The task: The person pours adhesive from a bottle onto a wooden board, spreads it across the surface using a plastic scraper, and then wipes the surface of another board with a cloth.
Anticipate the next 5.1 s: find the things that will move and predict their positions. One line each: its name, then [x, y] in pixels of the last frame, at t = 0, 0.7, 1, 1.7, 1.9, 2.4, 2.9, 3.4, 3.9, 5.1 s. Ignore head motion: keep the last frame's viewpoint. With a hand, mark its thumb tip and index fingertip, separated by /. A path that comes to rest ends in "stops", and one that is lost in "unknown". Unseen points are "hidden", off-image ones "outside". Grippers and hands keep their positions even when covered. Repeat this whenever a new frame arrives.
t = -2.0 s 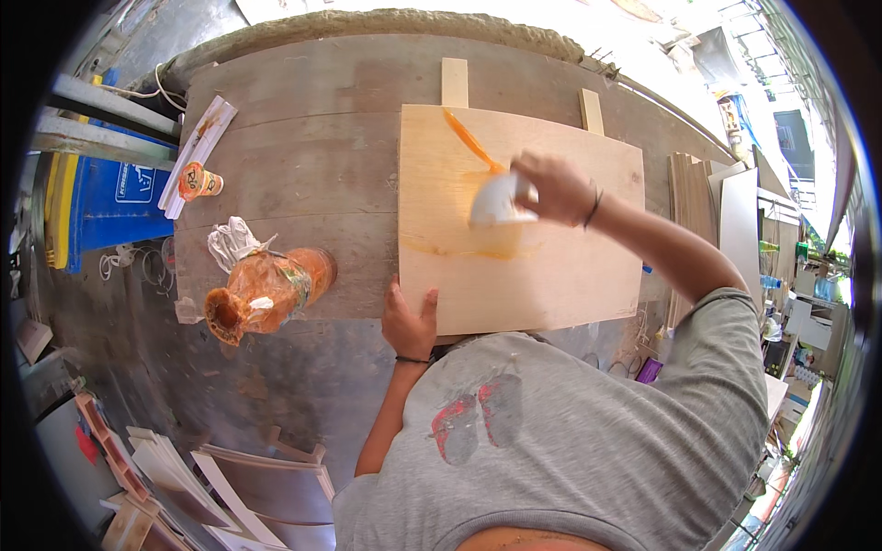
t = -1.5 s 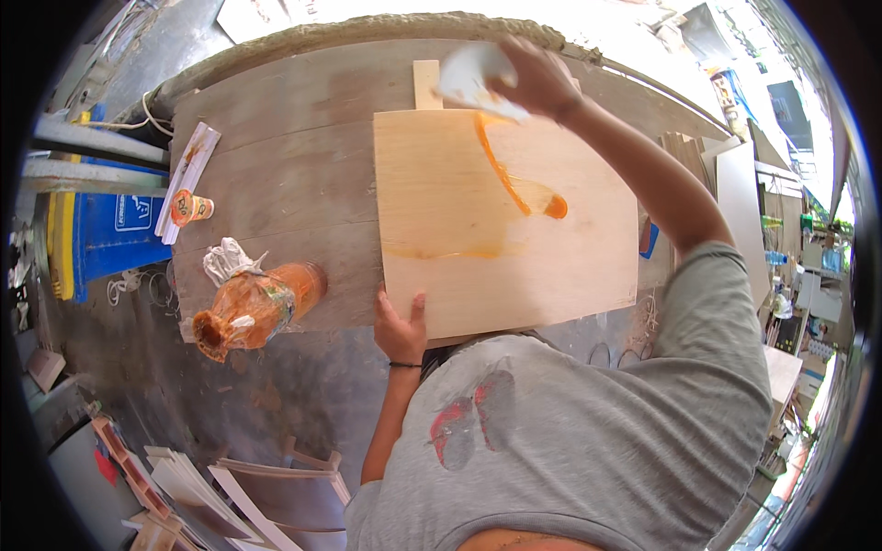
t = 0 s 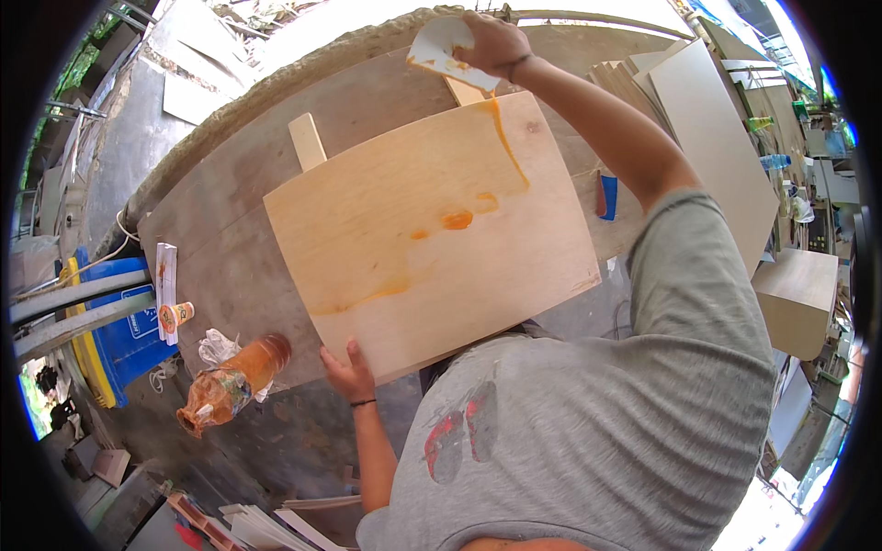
white plastic scraper: [446, 51] [536, 69] [550, 156] [559, 125] [583, 120] [563, 175] [565, 209] [630, 231] [580, 221] [569, 309]
left hand: [352, 340]/[326, 342] [349, 340]/[324, 343] [350, 338]/[325, 340] [350, 337]/[321, 340] [350, 336]/[323, 340] [349, 336]/[323, 338] [349, 336]/[321, 335] [353, 334]/[326, 331] [357, 333]/[329, 329] [347, 327]/[316, 323]
right hand: [459, 61]/[465, 34] [538, 73]/[559, 55] [548, 157]/[554, 141] [565, 123]/[579, 104] [576, 124]/[594, 106] [566, 182]/[583, 155] [576, 210]/[600, 191] [638, 231]/[661, 219] [597, 237]/[595, 217] [609, 307]/[576, 302]

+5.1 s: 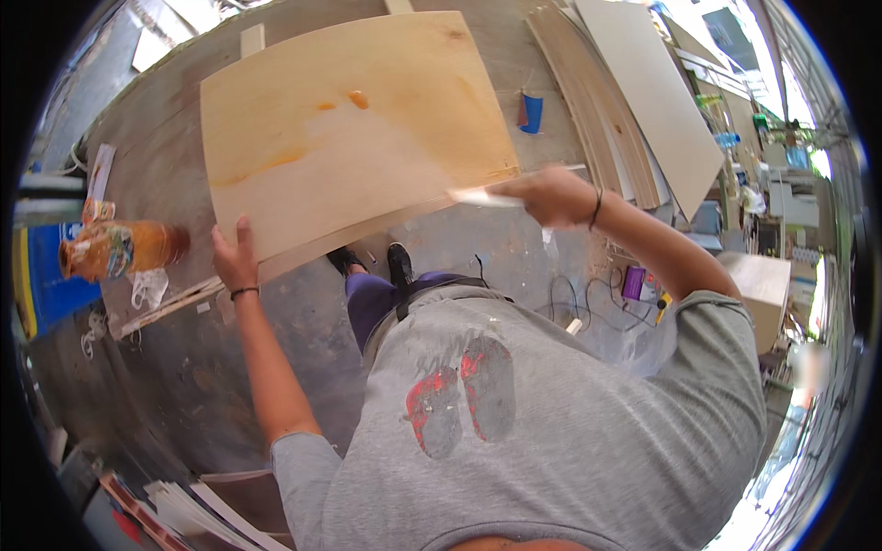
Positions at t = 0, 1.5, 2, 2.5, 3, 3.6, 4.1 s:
white plastic scraper: [485, 197] [365, 182] [289, 151] [307, 131] [298, 97] [247, 161] [270, 189]
glue-coated plywood board: [356, 124] [326, 132] stops
left hand: [247, 215]/[222, 220] [252, 290]/[249, 286] [312, 360]/[318, 373] [304, 350]/[311, 356] [327, 368]/[328, 369] [303, 352]/[315, 359] [304, 355]/[312, 364]
right hand: [532, 197]/[494, 189] [409, 187]/[377, 183] [332, 158]/[307, 158] [328, 149]/[314, 133] [308, 116]/[310, 107] [272, 179]/[262, 171] [304, 198]/[281, 193]

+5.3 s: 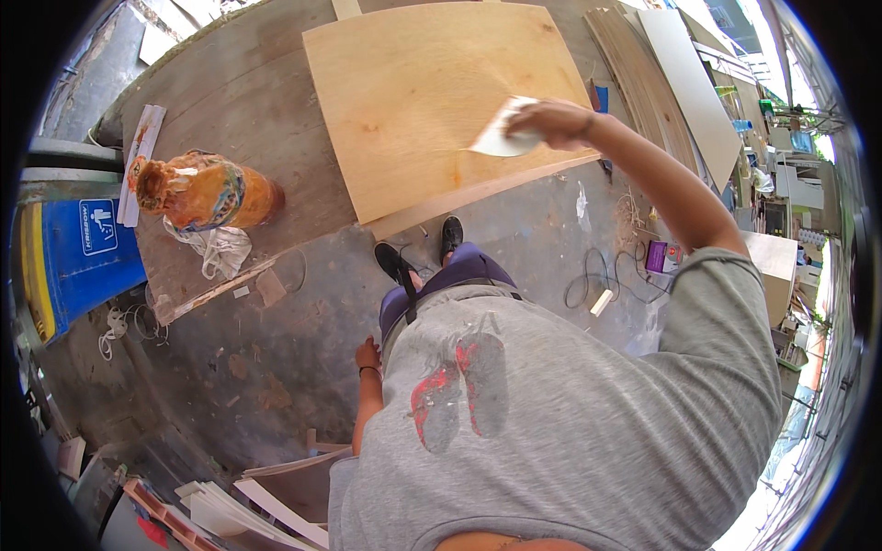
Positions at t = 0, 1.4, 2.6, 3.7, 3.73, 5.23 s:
white plastic scraper: [506, 129] [92, 199] [161, 181] outside outside [155, 185]
left hand: [373, 334]/[374, 339] [247, 207]/[201, 210] [238, 191]/[206, 192] [329, 248]/[314, 245] [336, 250]/[322, 248] [403, 196]/[426, 186]
right hand: [538, 134]/[500, 133] [183, 135]/[128, 117] [245, 120]/[181, 144] outside outside [366, 8]/[382, 10]

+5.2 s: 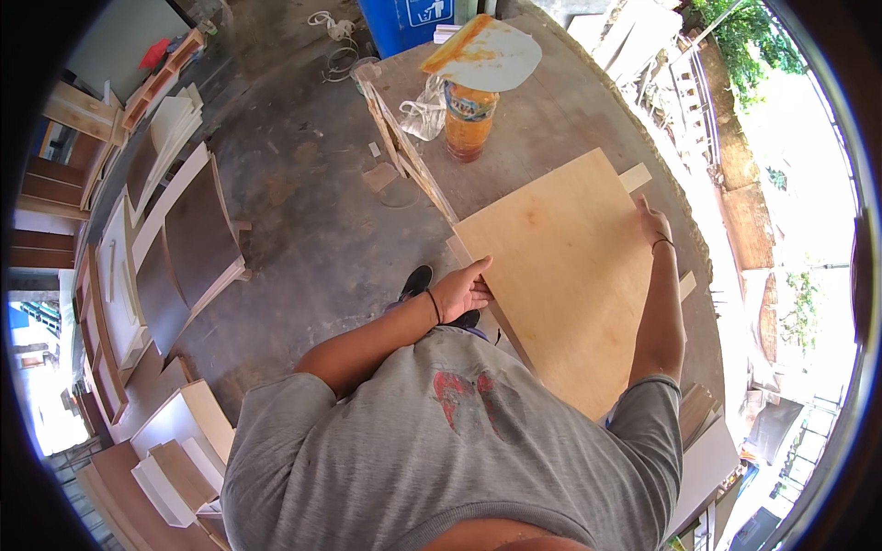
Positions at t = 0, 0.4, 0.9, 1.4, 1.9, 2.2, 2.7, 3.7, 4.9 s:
glue-coated plywood board: [568, 275] [576, 284] [550, 284] [252, 191] [314, 190] [336, 176] [369, 161] [378, 173] [378, 173]
left hand: [488, 258]/[499, 282] [489, 275]/[509, 290] [386, 301]/[420, 271] [152, 183]/[197, 163] [234, 142]/[260, 147] [285, 117]/[298, 130] [342, 106]/[347, 123] [349, 121]/[345, 135] [454, 224]/[456, 206]
right hand: [637, 195]/[640, 212] [666, 205]/[669, 210] [786, 316]/[772, 274] [404, 255]/[456, 197] [397, 220]/[393, 223] [400, 207]/[396, 214] [405, 191]/[404, 195] [422, 222]/[417, 232] [514, 405]/[519, 399]

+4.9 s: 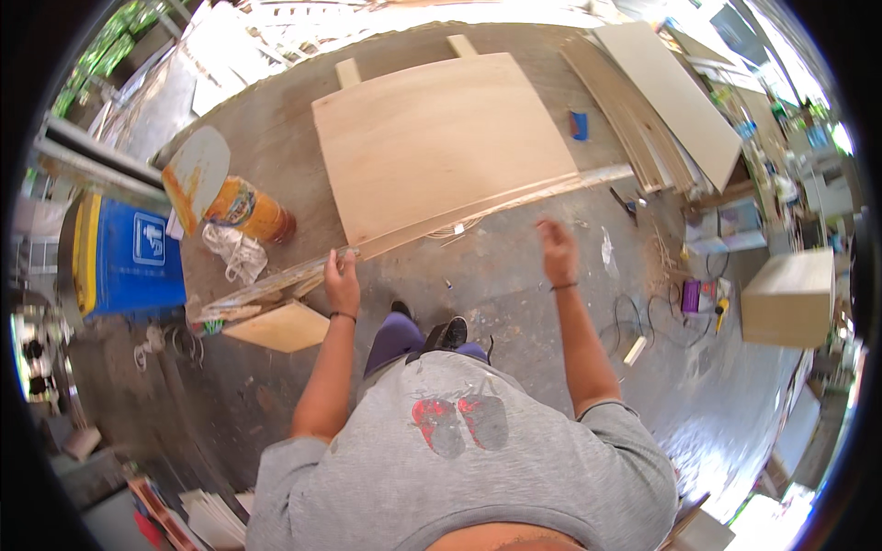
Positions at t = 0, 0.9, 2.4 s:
small blue wiping pad: [579, 125] [450, 118] [352, 58]
left hand: [350, 253]/[335, 249] [373, 247]/[355, 236] [356, 272]/[354, 272]
right hand: [541, 226]/[536, 220] [484, 144]/[460, 129] [345, 111]/[333, 102]

